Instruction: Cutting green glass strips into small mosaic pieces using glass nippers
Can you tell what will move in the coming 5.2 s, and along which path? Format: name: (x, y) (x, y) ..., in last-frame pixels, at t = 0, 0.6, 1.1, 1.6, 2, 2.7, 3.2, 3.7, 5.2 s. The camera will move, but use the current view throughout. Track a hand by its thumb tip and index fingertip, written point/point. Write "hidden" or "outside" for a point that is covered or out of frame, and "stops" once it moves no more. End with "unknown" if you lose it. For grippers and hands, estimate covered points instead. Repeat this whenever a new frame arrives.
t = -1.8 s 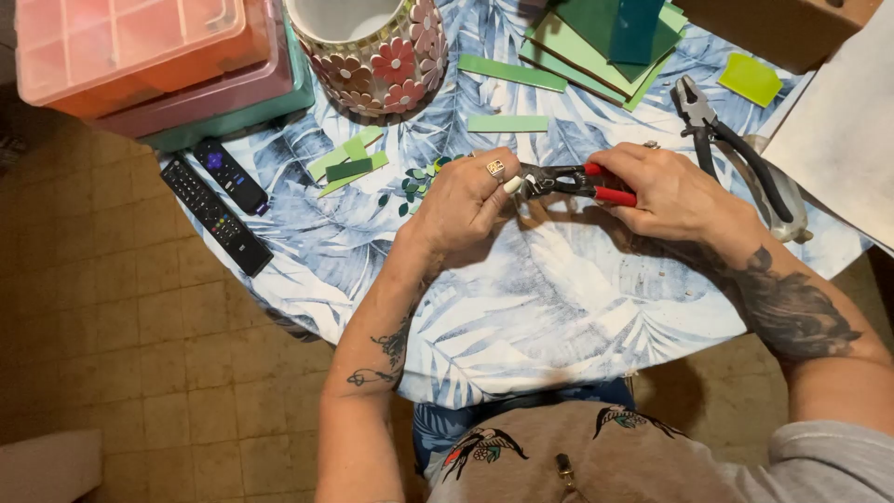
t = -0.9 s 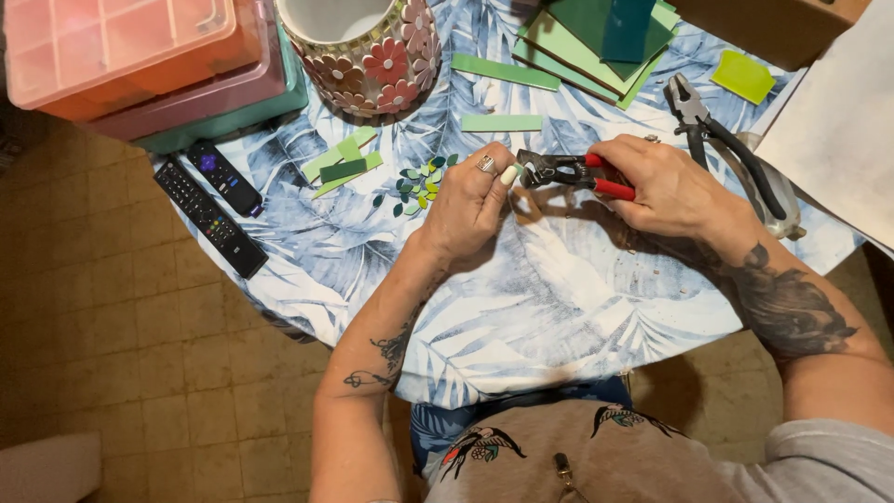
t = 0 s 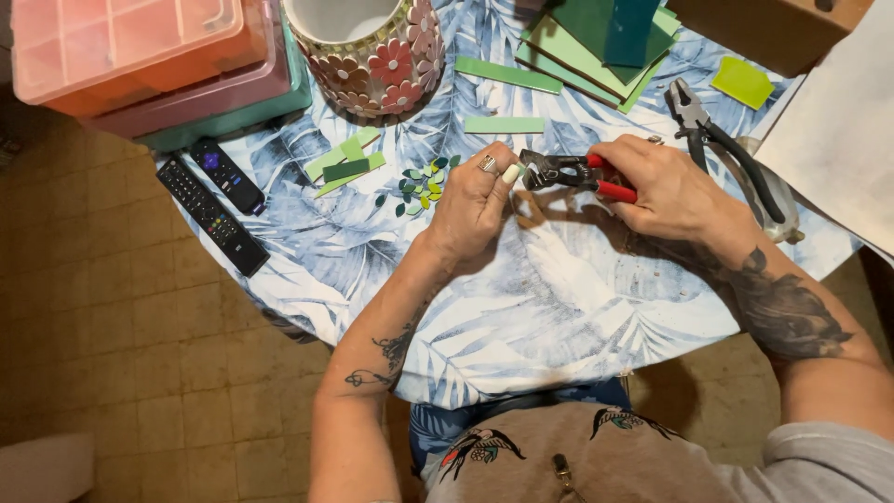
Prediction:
small green mosaic piece: (521, 169) (523, 169) (521, 169) (521, 177) (519, 169) (520, 186) (518, 193) (524, 166) (522, 172)
left hand: (512, 165)/(517, 183) (512, 165)/(516, 185) (506, 164)/(516, 186) (514, 174)/(514, 182) (506, 160)/(513, 175) (515, 175)/(509, 185) (502, 191)/(505, 189) (517, 170)/(509, 185) (510, 169)/(514, 184)
right hand: (610, 202)/(590, 153) (612, 203)/(589, 158) (612, 202)/(587, 158) (612, 208)/(583, 159) (610, 199)/(587, 158) (612, 213)/(585, 169) (613, 216)/(584, 168) (603, 199)/(597, 170) (615, 207)/(594, 166)

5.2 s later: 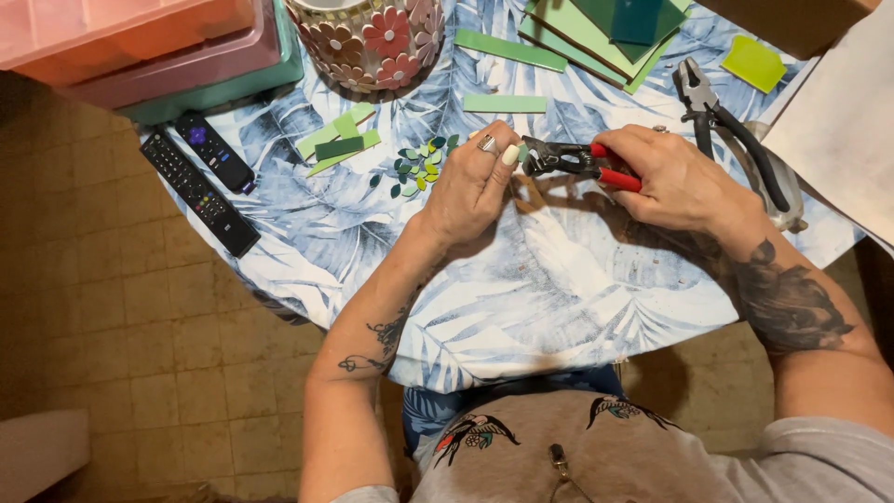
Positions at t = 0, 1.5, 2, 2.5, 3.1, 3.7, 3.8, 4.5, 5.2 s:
small green mosaic piece: (522, 152) (524, 155) (518, 151) (508, 158) (513, 155) (506, 164) (505, 164) (507, 153) (514, 152)
left hand: (511, 149)/(513, 165) (517, 153)/(515, 175) (506, 149)/(513, 164) (497, 153)/(508, 162) (496, 157)/(519, 159) (494, 163)/(502, 165) (494, 164)/(500, 167) (490, 150)/(510, 151) (497, 158)/(517, 160)
right hand: (616, 191)/(597, 149) (617, 189)/(601, 150) (613, 182)/(595, 140) (606, 190)/(579, 141) (610, 179)/(594, 157) (602, 188)/(581, 148) (602, 189)/(578, 147) (599, 181)/(583, 146) (607, 186)/(583, 145)

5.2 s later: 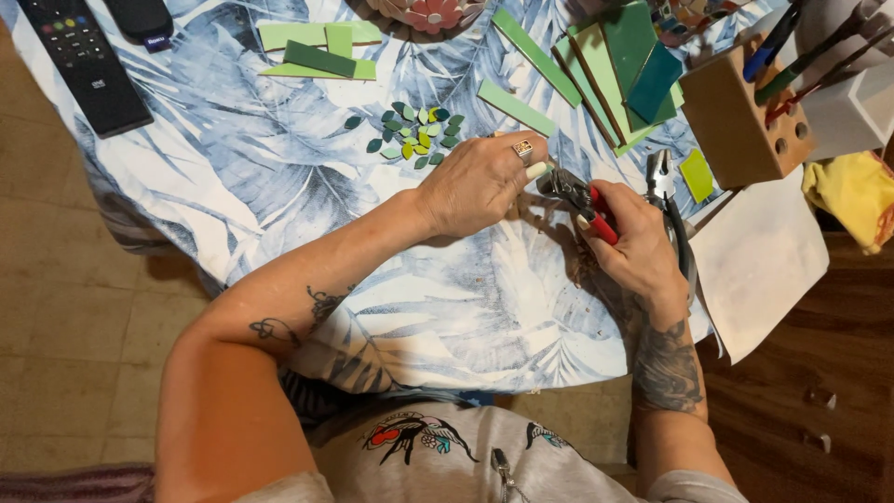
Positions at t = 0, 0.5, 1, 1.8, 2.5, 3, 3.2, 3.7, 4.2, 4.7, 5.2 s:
left hand: (530, 166)/(543, 176) (532, 165)/(552, 175) (530, 167)/(544, 180) (534, 172)/(535, 189) (547, 174)/(548, 179) stops

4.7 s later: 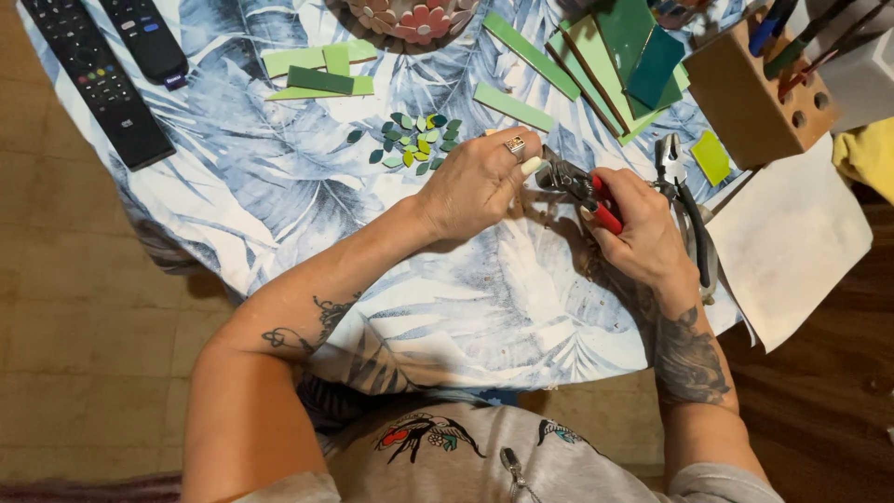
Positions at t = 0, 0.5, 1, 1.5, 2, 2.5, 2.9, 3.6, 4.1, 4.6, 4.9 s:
red-handled glass nippers: (580, 189) (582, 190) (582, 191) (582, 191) (584, 194) (585, 191) (612, 161) (610, 163) (623, 160) (648, 181) (646, 189)
small green mosaic piece: (542, 165) (545, 169) (543, 171) (543, 169) (544, 171) (544, 166) (550, 156) (560, 158) (562, 151) (591, 196) (593, 199)
left hand: (531, 160)/(533, 172) (531, 165)/(541, 172) (525, 165)/(543, 173) (522, 165)/(541, 175) (523, 168)/(540, 178) (532, 163)/(538, 181) (548, 182)/(548, 170) (544, 195)/(565, 176) (538, 189)/(566, 165) (562, 239)/(590, 206) (561, 233)/(585, 215)
right hand: (594, 219)/(590, 175) (597, 224)/(589, 175) (599, 227)/(591, 179) (598, 227)/(588, 179) (598, 228)/(588, 179) (596, 220)/(589, 188) (608, 195)/(612, 171) (606, 191)/(615, 168) (607, 189)/(618, 164) (587, 204)/(617, 180) (589, 203)/(618, 180)

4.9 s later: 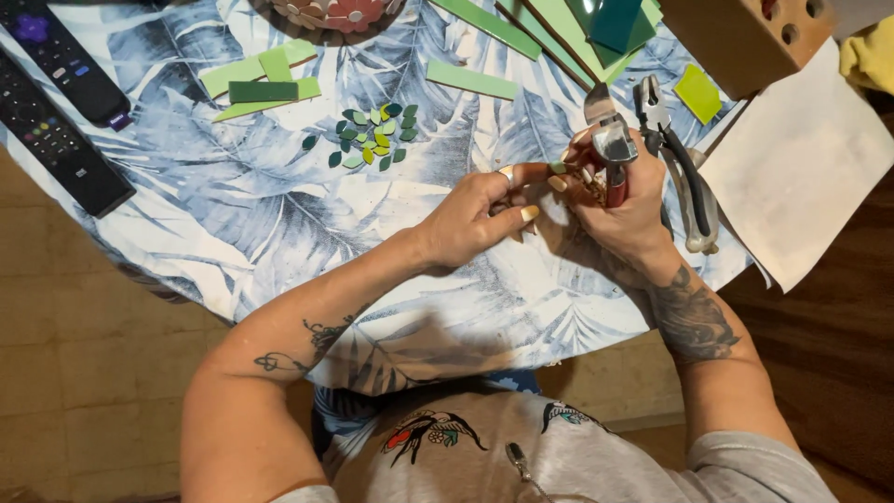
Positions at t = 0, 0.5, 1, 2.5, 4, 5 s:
red-handled glass nippers: (612, 148) (584, 174) (565, 135) (544, 160) (549, 162) (568, 132)
small green mosaic piece: (557, 168) (535, 177) (495, 134) (496, 139) (501, 146) hidden
left hand: (528, 210)/(553, 187) (524, 177)/(530, 212) (487, 138)/(492, 158) (482, 137)/(487, 156) (488, 137)/(483, 158) (501, 161)/(497, 156)
right hand: (554, 173)/(581, 143) (551, 189)/(562, 159) (566, 173)/(571, 134) (562, 189)/(556, 157) (562, 193)/(555, 152) (573, 171)/(574, 137)

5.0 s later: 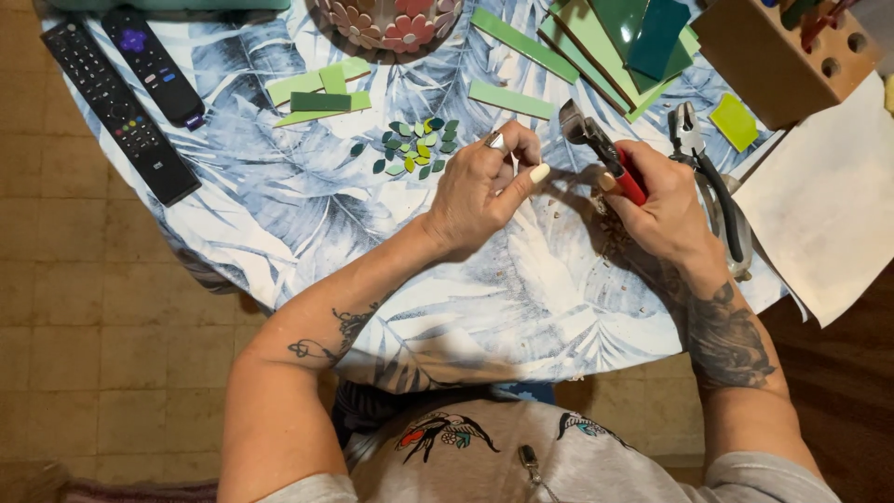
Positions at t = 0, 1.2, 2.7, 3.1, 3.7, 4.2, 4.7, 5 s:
red-handled glass nippers: (602, 149) (612, 146) (755, 305) (750, 297) (778, 295) (769, 319) (774, 322) (799, 329)
left hand: (538, 171)/(534, 166) (499, 206)/(497, 214) (552, 221)/(541, 153) (648, 249)/(657, 180) (663, 342)/(654, 226) (648, 296)/(639, 208) (669, 348)/(710, 287) (662, 381)/(690, 311)
right hand: (606, 187)/(608, 155) (610, 179)/(618, 147) (709, 331)/(701, 288) (711, 325)/(689, 286) (735, 326)/(714, 285) (731, 347)/(717, 303) (730, 347)/(719, 307) (758, 353)/(744, 315)

